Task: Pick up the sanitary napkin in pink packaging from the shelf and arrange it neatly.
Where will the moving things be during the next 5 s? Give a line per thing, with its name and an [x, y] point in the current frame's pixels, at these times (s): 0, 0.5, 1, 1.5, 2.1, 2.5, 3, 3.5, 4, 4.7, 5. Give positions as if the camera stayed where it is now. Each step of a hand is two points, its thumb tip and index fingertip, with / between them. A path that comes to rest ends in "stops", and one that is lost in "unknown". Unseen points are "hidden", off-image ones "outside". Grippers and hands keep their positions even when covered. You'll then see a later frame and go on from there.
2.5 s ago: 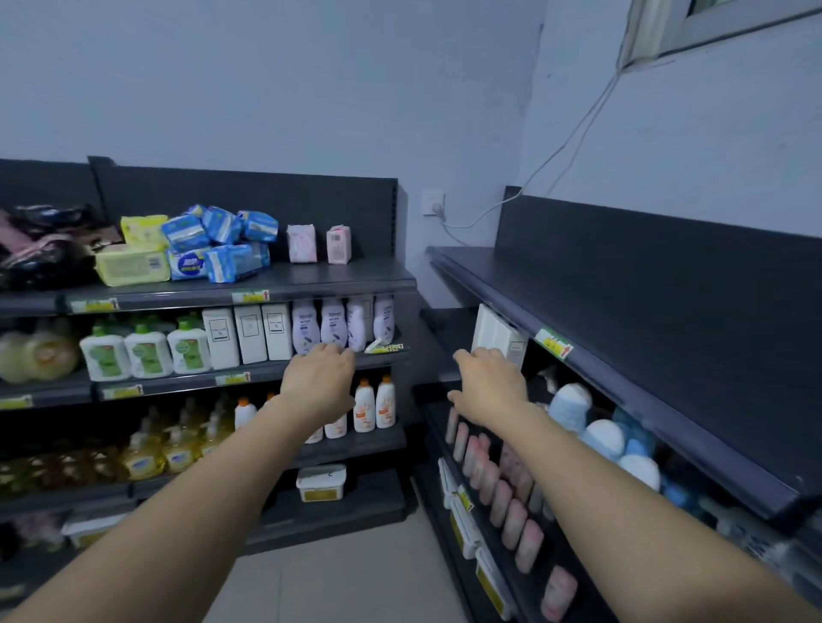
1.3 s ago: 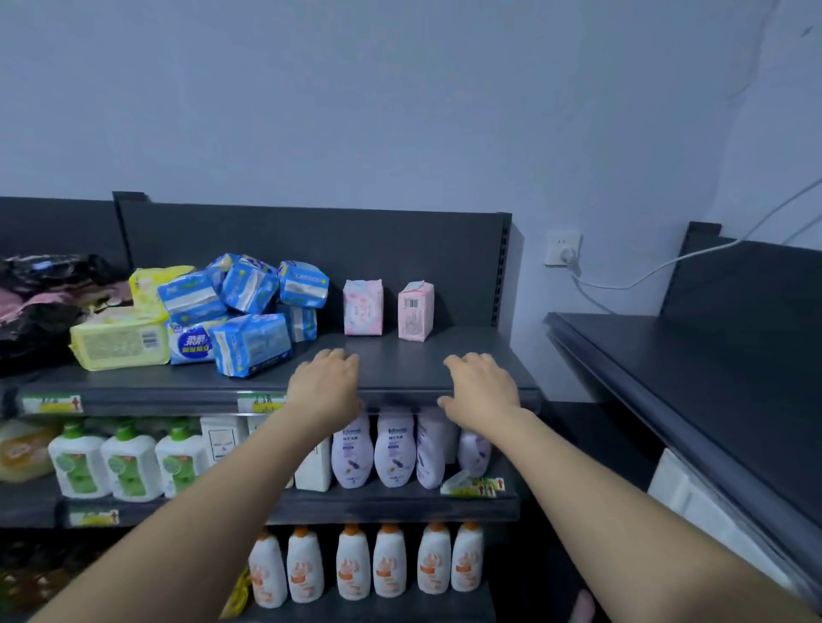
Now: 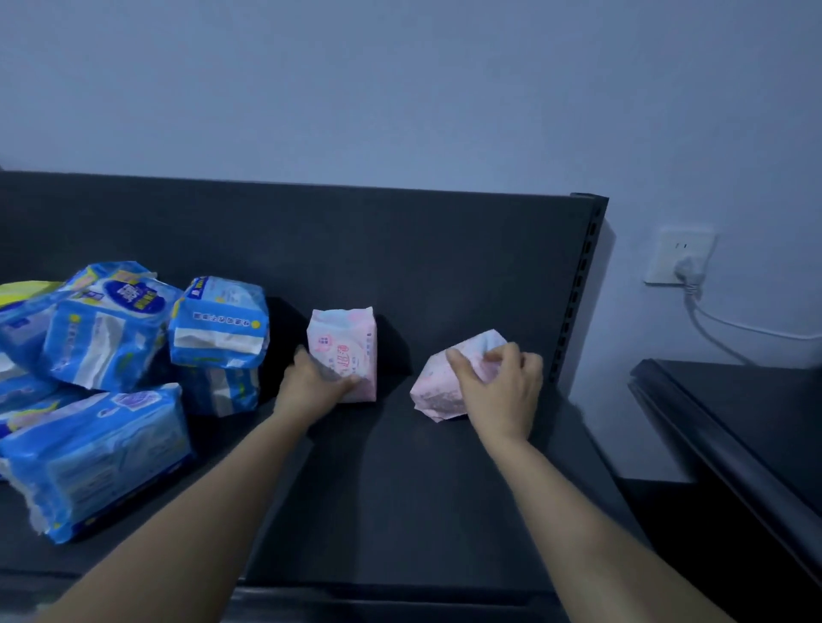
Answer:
pink sanitary napkin pack: [343, 352] [387, 354] [410, 380] [516, 534] hidden hidden hidden hidden hidden hidden hidden
pink sanitary napkin pack: [456, 375] [457, 395] [527, 415] outside hidden hidden hidden hidden hidden hidden hidden
left hand: [358, 379]/[309, 354] [392, 370]/[359, 353] [398, 391]/[378, 377] [473, 578]/[463, 520] unknown
right hand: [451, 355]/[485, 360] [469, 395]/[492, 370] [530, 437]/[598, 431] outside unknown

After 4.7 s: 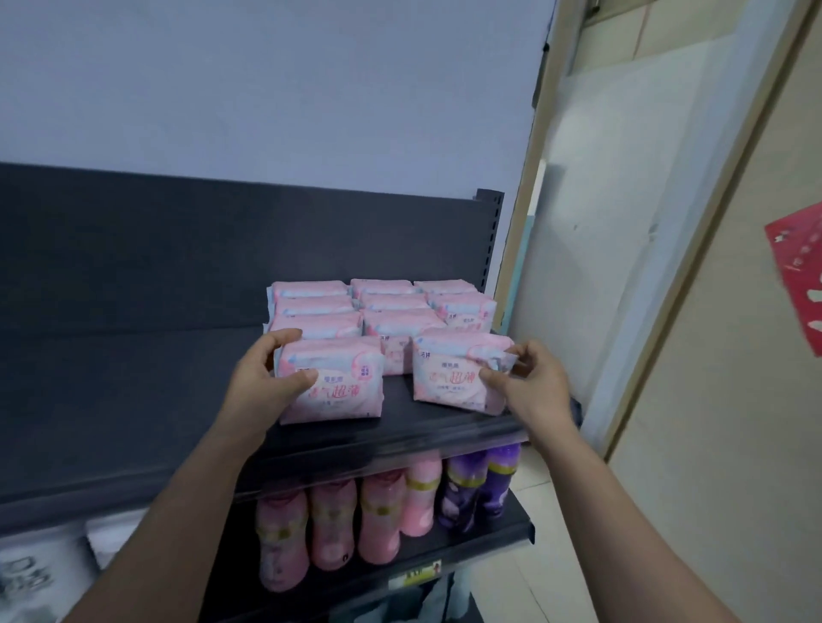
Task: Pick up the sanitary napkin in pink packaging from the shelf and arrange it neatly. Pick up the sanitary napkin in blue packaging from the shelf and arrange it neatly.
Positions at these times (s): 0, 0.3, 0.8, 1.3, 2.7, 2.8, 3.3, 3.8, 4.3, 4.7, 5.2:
pink sanitary napkin pack: [330, 379] [331, 385] [306, 385] [288, 389] [288, 363] [288, 363] [288, 363] hidden hidden hidden hidden
pink sanitary napkin pack: [461, 370] [466, 367] [488, 359] [498, 338] [532, 354] [532, 354] hidden hidden hidden hidden hidden
left hand: [319, 377]/[305, 337] [341, 383]/[318, 338] [339, 380]/[318, 339] [341, 390]/[320, 345] [187, 515]/[114, 454] [140, 563]/[53, 491] unknown
right hand: [481, 372]/[504, 364] [489, 373]/[505, 360] [496, 357]/[521, 349] [499, 329]/[510, 326] [326, 433]/[304, 379] [287, 459]/[257, 398] outside unknown

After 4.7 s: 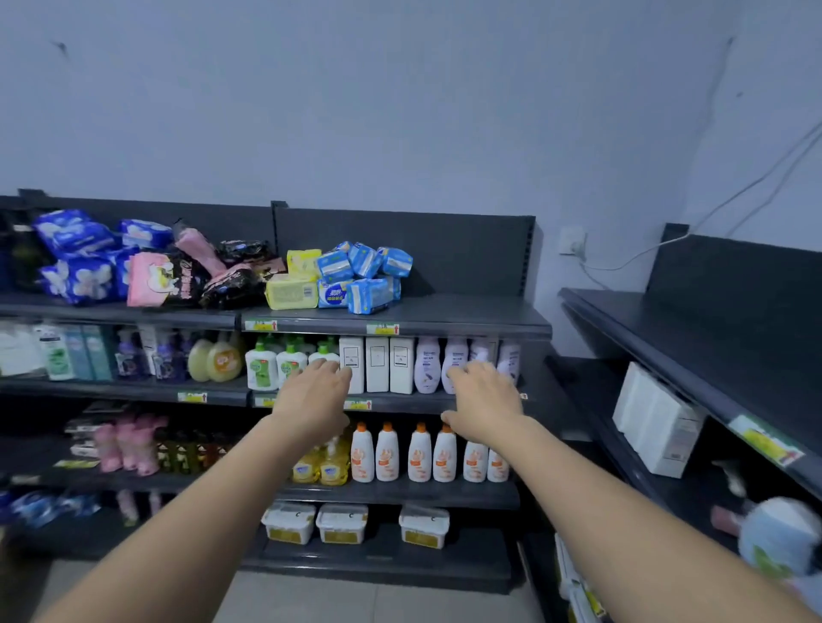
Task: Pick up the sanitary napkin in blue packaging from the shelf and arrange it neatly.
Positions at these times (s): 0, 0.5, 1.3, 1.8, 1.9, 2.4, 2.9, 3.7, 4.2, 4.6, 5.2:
blue sanitary napkin pack: [334, 266] [334, 266] [334, 266] [339, 260] [339, 259] [340, 262] [346, 270] [347, 272] [370, 275] [429, 292] [561, 370]
blue sanitary napkin pack: [372, 294] [372, 294] [372, 294] [373, 291] [376, 293] [382, 298] [381, 304] [389, 297] [431, 296] [494, 310] [691, 432]
left hand: [342, 409]/[347, 373] [322, 339]/[321, 316] [325, 296]/[326, 278] [340, 276]/[331, 246] [344, 273]/[334, 251] [353, 270]/[335, 263] [355, 284]/[346, 269] [350, 282]/[340, 264] [371, 275]/[362, 267] [428, 291]/[423, 282] [561, 369]/[567, 362]
right hand: [441, 409]/[452, 375] [380, 341]/[390, 318] [361, 301]/[368, 281] [356, 287]/[378, 291] [369, 285]/[387, 291] [388, 286]/[396, 287] [378, 290]/[394, 293] [388, 297]/[400, 286] [428, 297]/[447, 292] [493, 311]/[514, 311] [688, 430]/[757, 454]

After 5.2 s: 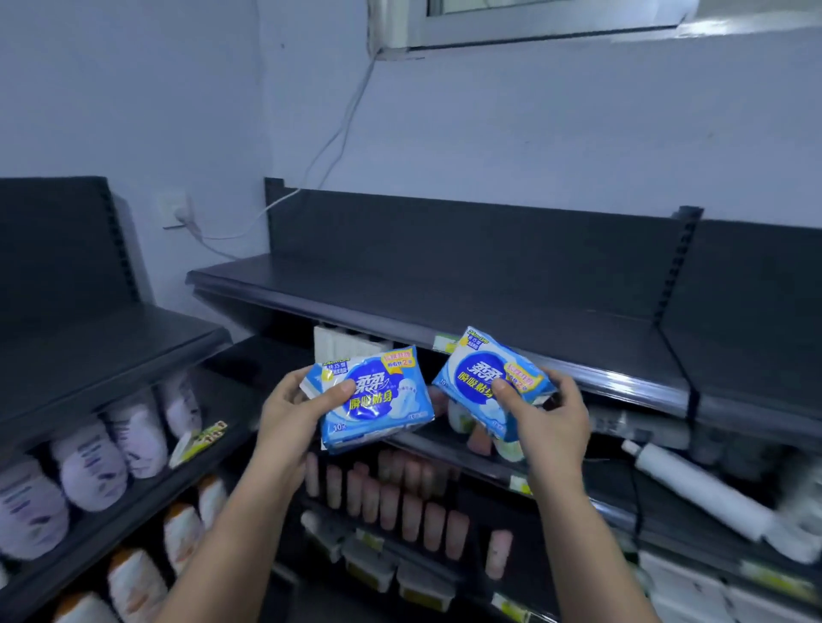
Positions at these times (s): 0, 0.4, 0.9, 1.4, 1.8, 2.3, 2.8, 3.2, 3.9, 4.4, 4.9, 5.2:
blue sanitary napkin pack: [371, 396] [569, 394] [744, 346] [799, 316] [810, 320] [821, 322] outside outside outside hidden hidden hidden
blue sanitary napkin pack: [493, 382] [682, 395] outside outside outside outside outside outside hidden hidden hidden hidden
left hand: [354, 392]/[335, 375] [546, 383]/[513, 365] [719, 336]/[684, 322] [779, 312]/[754, 299] [784, 321]/[761, 305] [780, 332]/[763, 310] [775, 336]/[752, 302] [719, 336]/[697, 306] [560, 395]/[534, 366] [355, 479]/[315, 436] [104, 602]/[46, 550] outside
right hand: [492, 381]/[528, 371] [679, 391]/[718, 383] outside outside outside outside outside [785, 328]/[777, 294] [611, 367]/[590, 339] [446, 415]/[425, 378] [266, 467]/[252, 425] [128, 465]/[108, 431]

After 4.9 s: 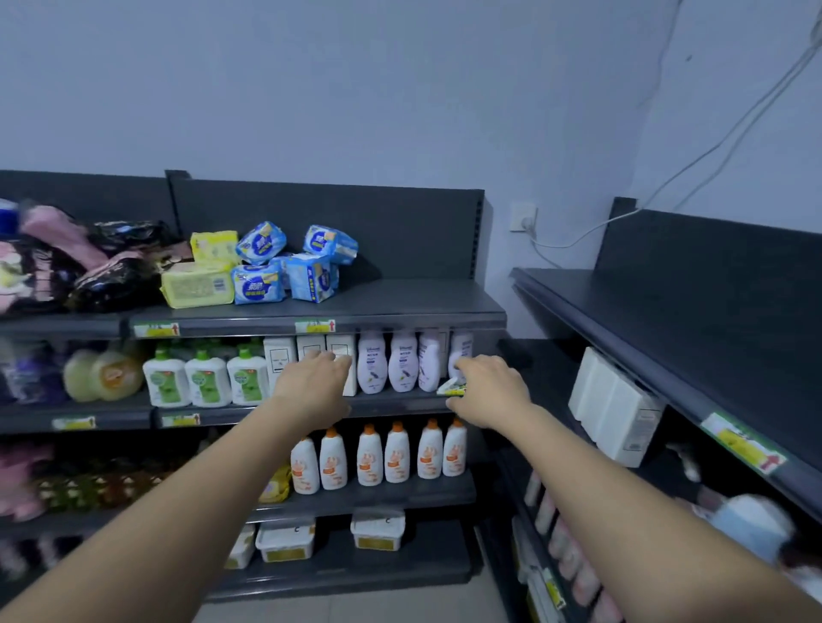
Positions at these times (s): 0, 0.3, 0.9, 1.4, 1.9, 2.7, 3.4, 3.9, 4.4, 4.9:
blue sanitary napkin pack: [259, 283] [259, 283] [259, 283] [259, 283] [268, 284] [256, 287] [258, 274] [316, 290] [365, 322] [466, 394]
blue sanitary napkin pack: [311, 276] [311, 276] [311, 276] [311, 276] [309, 270] [297, 282] [320, 272] [383, 291] [439, 330] [563, 416]
left hand: [348, 397]/[346, 360] [321, 358]/[314, 324] [290, 318]/[280, 295] [266, 292]/[257, 269] [268, 295]/[253, 261] [264, 297]/[246, 266] [273, 275]/[236, 261] [306, 280]/[299, 288] [359, 316]/[357, 325] [452, 392]/[465, 392]
right hand: [446, 397]/[457, 369] [396, 352]/[400, 332] [340, 310]/[346, 293] [309, 293]/[328, 281] [297, 281]/[329, 267] [312, 285]/[315, 269] [337, 269]/[344, 274] [405, 290]/[406, 294] [466, 334]/[467, 344] [609, 438]/[609, 451]

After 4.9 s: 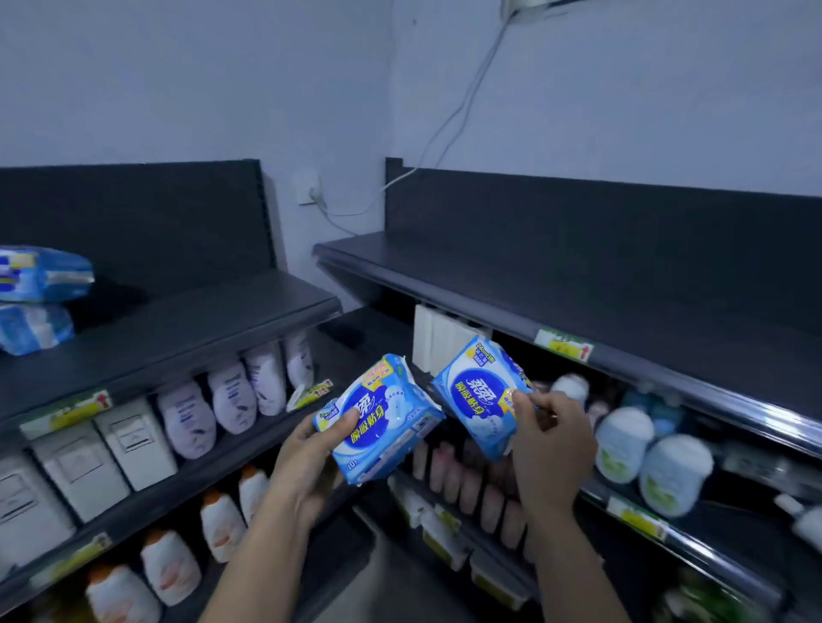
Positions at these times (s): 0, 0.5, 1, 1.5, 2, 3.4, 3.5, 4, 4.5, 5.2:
blue sanitary napkin pack: [379, 419] [681, 439] outside outside outside outside outside outside hidden hidden
blue sanitary napkin pack: [484, 394] outside outside outside outside outside outside outside hidden hidden
left hand: [361, 424]/[364, 412] [683, 439]/[615, 422] outside outside outside outside outside outside/[806, 442] [580, 545]/[530, 480] [215, 561]/[162, 500]
right hand: [518, 393]/[523, 404] outside outside outside outside outside outside outside [683, 499]/[657, 433] [345, 479]/[339, 417]

